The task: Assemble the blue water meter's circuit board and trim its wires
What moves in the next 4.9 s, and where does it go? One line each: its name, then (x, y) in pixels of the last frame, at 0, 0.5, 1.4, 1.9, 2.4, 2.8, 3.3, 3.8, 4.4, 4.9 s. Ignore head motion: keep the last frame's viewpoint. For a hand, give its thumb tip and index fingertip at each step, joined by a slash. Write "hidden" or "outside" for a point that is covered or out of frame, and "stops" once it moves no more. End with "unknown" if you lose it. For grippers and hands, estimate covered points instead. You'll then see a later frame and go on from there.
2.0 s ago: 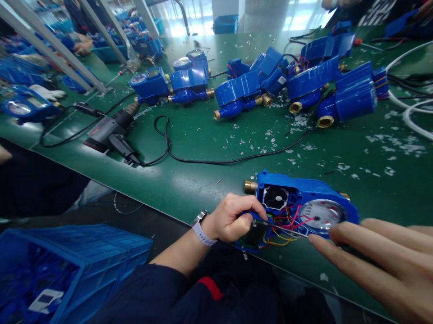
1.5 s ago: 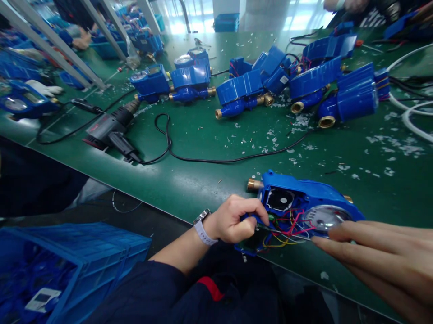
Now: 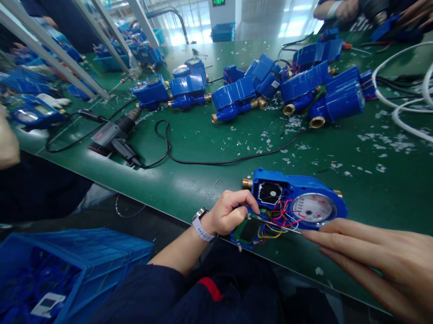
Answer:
blue water meter body: (298, 199) (298, 199) (298, 199) (298, 199) (298, 199) (298, 199) (298, 199) (297, 186) (281, 182) (297, 183)
green LCD circuit board in blue tray: (246, 230) (247, 230) (249, 228) (249, 227) (255, 245) (268, 254) (290, 271) (290, 201) (286, 153) (280, 170)
black-handled screwdriver: (310, 236) (308, 235) (308, 241) (356, 243) (392, 245) (400, 258) stops
left hand: (247, 212)/(256, 216) (246, 212)/(256, 219) (247, 207)/(256, 212) (247, 205)/(254, 209) (248, 214)/(253, 218) (259, 230)/(259, 220) (282, 251)/(284, 234) (264, 179)/(272, 162) (268, 164)/(271, 138) (276, 172)/(275, 148)
right hand: (337, 254)/(302, 239) (318, 254)/(303, 226) (322, 260)/(296, 241) unknown

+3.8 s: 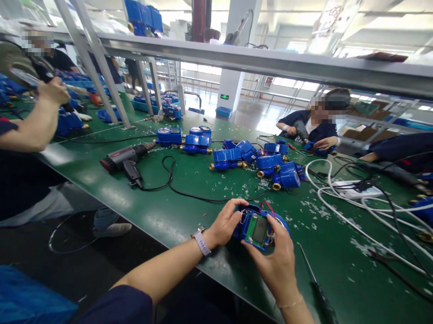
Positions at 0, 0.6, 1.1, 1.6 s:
blue water meter body: (262, 225) (253, 222) (263, 224) (255, 238)
green LCD circuit board in blue tray: (256, 229) (256, 199) (252, 209) (252, 209)
left hand: (242, 211)/(248, 203) (245, 203)/(248, 188) (250, 210)/(250, 195) (248, 200)/(253, 196)
right hand: (246, 237)/(267, 214) (250, 206)/(262, 190) (274, 216)/(284, 200) (276, 231)/(262, 228)

